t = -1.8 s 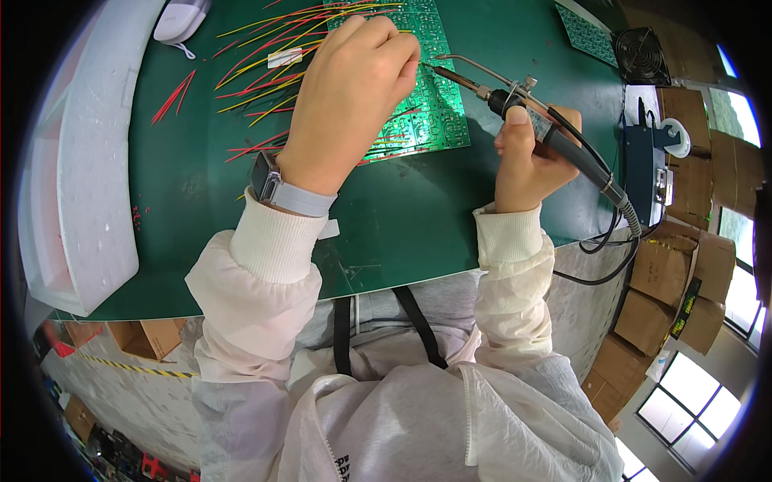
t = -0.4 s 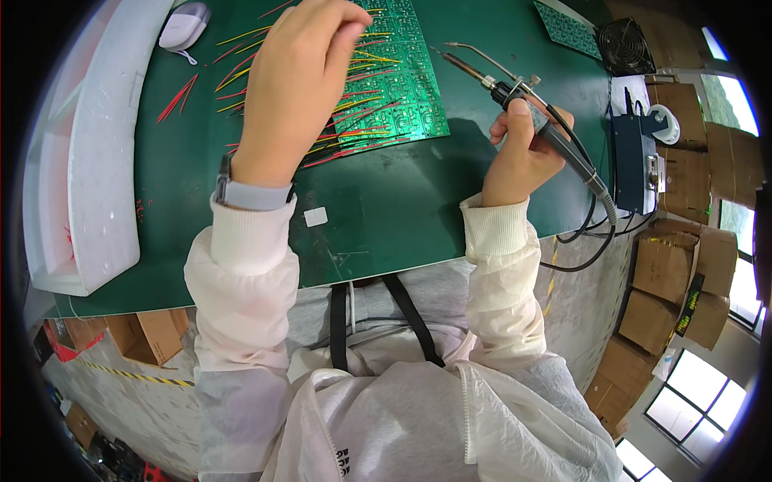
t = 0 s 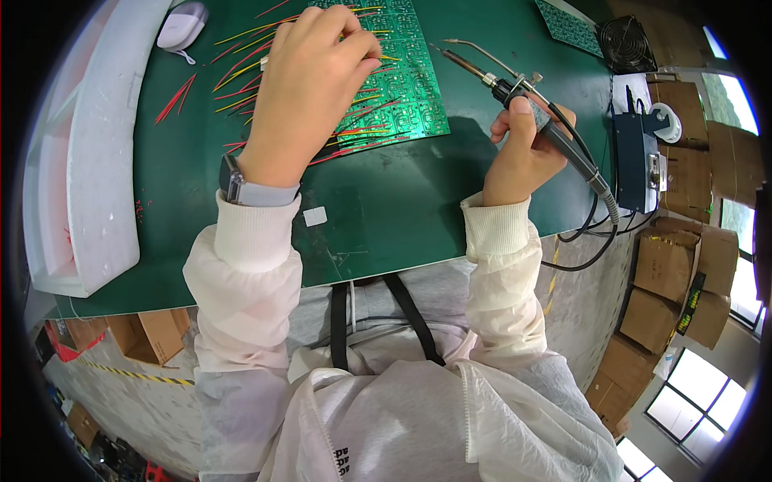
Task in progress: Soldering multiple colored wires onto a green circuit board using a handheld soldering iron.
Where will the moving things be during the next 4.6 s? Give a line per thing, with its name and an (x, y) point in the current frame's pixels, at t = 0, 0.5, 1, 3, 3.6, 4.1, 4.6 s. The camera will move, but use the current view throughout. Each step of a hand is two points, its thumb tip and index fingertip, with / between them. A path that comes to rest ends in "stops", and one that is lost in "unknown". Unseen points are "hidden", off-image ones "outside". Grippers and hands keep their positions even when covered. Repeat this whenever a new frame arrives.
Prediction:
soldering iron with grey handle: (531, 112) (530, 112) (532, 134) (523, 138) (522, 138) (519, 142) (519, 145)
yellow wire: (372, 33) (381, 61) (390, 89) (382, 93) stops
left hand: (385, 62)/(383, 53) (383, 42)/(380, 32) (390, 88)/(388, 80) (394, 94)/(392, 85) (394, 97)/(394, 89) unknown
right hand: (517, 95)/(530, 102) (518, 96)/(527, 99) (518, 117)/(533, 127) (512, 122)/(515, 127) (511, 122)/(513, 127) (496, 128)/(512, 137) (497, 132)/(519, 140)

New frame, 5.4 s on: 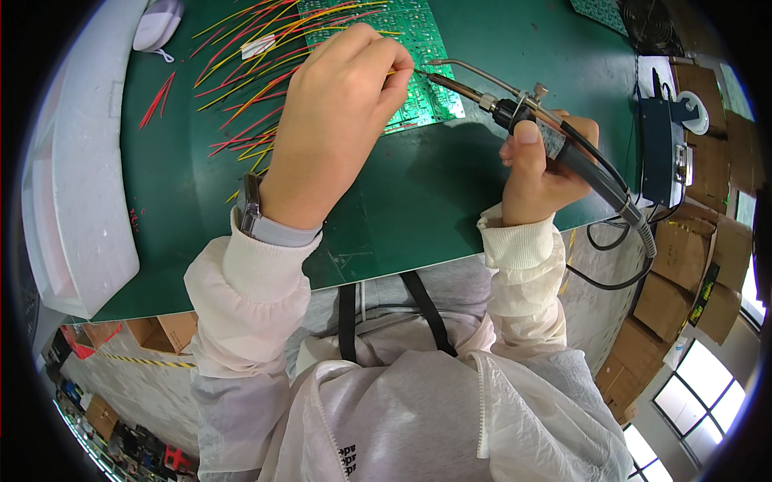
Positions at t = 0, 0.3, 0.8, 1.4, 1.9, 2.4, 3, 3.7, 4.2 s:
soldering iron with grey handle: (540, 134) (564, 125) (575, 98) (569, 92) (577, 104) (571, 82) (581, 103) (556, 147) (550, 151)
yellow wire: (391, 74) (393, 74) (336, 84) (253, 110) (253, 110) (253, 110) hidden hidden hidden
yellow wire: hidden hidden hidden hidden hidden (113, 64) (387, 73) (386, 91) (382, 92)
right hand: (513, 121)/(539, 126) (561, 113)/(567, 120) (566, 85)/(577, 88) (573, 88)/(565, 86) (580, 95)/(572, 93) (577, 76)/(572, 77) (580, 91)/(576, 89) (535, 130)/(556, 130) (542, 138)/(546, 134)

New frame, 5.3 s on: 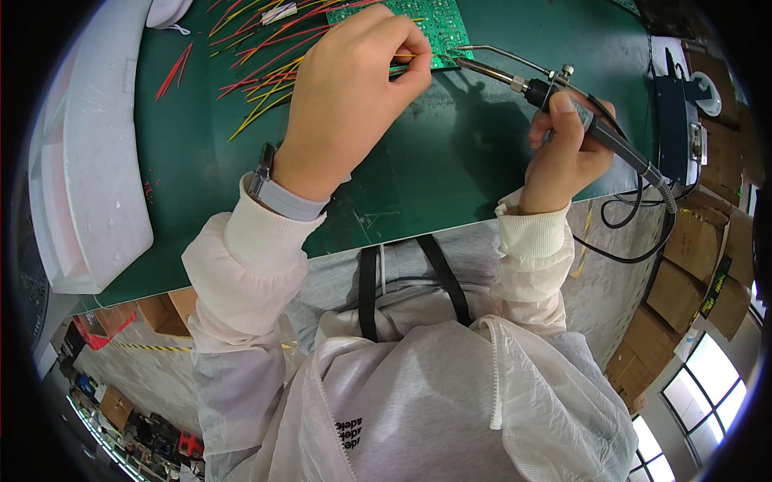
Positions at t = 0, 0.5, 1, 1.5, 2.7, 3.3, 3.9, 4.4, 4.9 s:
soldering iron with grey handle: (572, 111) (569, 112) (563, 123) (556, 126) (578, 130) (592, 115) (593, 106) (599, 112) (596, 8)
green circuit board with wires: (410, 12) (410, 12) (410, 12) (410, 12) (410, 12) (401, 8) (404, 31) stops
yellow wire: (403, 55) (405, 54) (406, 55) hidden (415, 61) (392, 83) (368, 108) stops
right hand: (560, 94)/(559, 95) (555, 96)/(563, 100) (546, 107)/(563, 107) (529, 117)/(564, 113) (550, 121)/(587, 122) (574, 99)/(593, 106) (574, 91)/(587, 95) (580, 82)/(587, 85) outside

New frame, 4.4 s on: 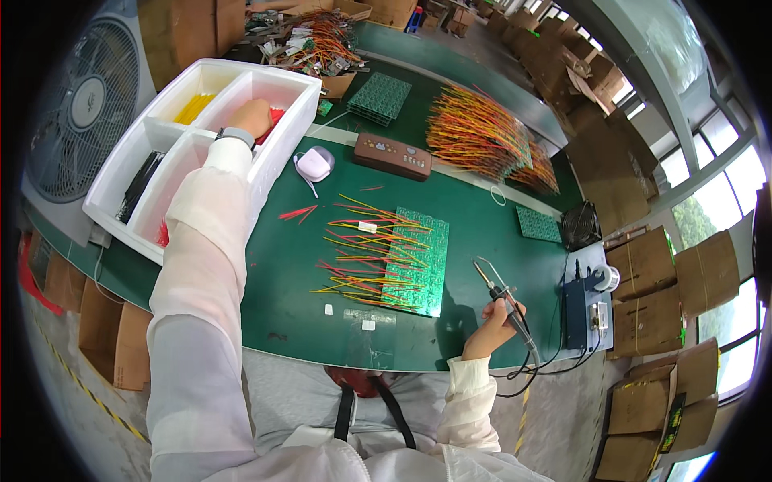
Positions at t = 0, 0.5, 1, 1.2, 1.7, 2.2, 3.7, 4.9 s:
soldering iron with grey handle: (510, 310) (522, 248) (517, 250) (516, 249) (517, 250) (516, 249) (515, 258) (494, 252)
red wire: (273, 116) (267, 109) (238, 80) (239, 85) (240, 84) (243, 82) (367, 97) (414, 218)
left hand: (267, 118)/(263, 119) (269, 107)/(266, 109) (237, 77)/(239, 76) (236, 75)/(237, 79) (239, 73)/(240, 78) (242, 73)/(243, 78) (366, 98)/(363, 99) (422, 225)/(422, 220)
right hand: (500, 294)/(505, 296) (513, 241)/(519, 243) (508, 241)/(513, 243) (508, 241)/(513, 243) (507, 241)/(513, 243) (508, 241)/(513, 243) (501, 240)/(507, 242) (484, 241)/(487, 245)

